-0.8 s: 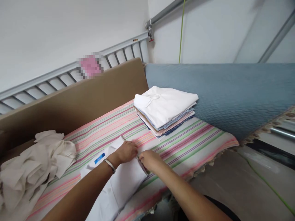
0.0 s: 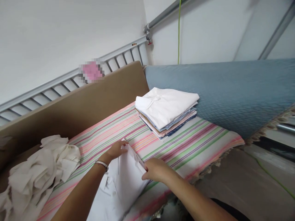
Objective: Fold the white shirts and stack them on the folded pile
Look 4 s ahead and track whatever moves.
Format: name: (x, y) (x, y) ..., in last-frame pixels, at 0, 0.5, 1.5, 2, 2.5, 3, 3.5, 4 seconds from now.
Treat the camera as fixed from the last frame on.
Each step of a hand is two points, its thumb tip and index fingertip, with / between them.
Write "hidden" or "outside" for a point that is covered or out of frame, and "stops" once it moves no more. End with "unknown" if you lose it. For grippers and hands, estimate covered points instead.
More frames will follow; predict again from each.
white collared shirt with blue label: (119, 184) (119, 184) (120, 182) (118, 183) (118, 183) (119, 185) (120, 186) (119, 194)
left hand: (126, 149)/(128, 142) (126, 148)/(130, 144) (130, 145)/(127, 149) (118, 178)/(116, 167) (112, 206)/(108, 189) (94, 220)/outside (97, 218)/(97, 215) (81, 197)/(84, 192)
right hand: (145, 178)/(147, 174) (149, 184)/(149, 177) (152, 174)/(155, 182) (124, 175)/(123, 161) (126, 173)/(129, 157) (137, 162)/(138, 156) (143, 172)/(146, 174) (128, 173)/(129, 159)

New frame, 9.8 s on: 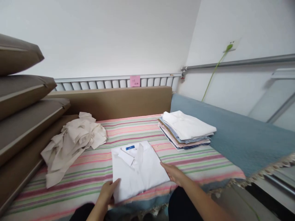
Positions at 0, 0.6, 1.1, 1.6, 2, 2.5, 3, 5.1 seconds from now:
white collared shirt with blue label: (137, 171) (136, 180) (137, 180) (141, 160) (137, 166) (136, 165) (136, 164) (184, 150)
left hand: (122, 180)/(119, 187) (115, 191)/(115, 192) (116, 173)/(117, 177) (124, 151)/(124, 151) (116, 148)/(113, 143) (139, 195)/(138, 184) (134, 196)/(137, 194) unknown
right hand: (161, 163)/(159, 167) (159, 185)/(159, 185) (153, 161)/(151, 165) (156, 146)/(155, 144) (152, 173)/(152, 169) (156, 168)/(156, 164) (155, 164)/(157, 165) (200, 135)/(193, 132)

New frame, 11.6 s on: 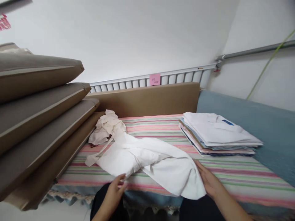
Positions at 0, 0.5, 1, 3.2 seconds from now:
off-white short-sleeved shirt: (150, 160) (156, 163) (154, 165) (132, 174)
left hand: (125, 183)/(125, 175) (114, 175)/(113, 167) (114, 174)/(113, 166) (99, 174)/(98, 165)
right hand: (191, 161)/(185, 161) (205, 167)/(201, 163) (220, 175)/(209, 173) (177, 158)/(176, 152)

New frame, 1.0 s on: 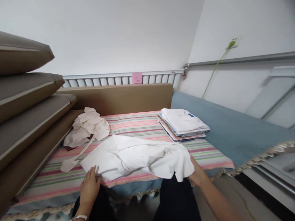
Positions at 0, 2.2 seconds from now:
off-white short-sleeved shirt: (138, 157) (118, 170)
left hand: (98, 175)/(96, 167) (80, 178)/(78, 169)
right hand: (187, 155)/(180, 155) (157, 148)/(156, 142)

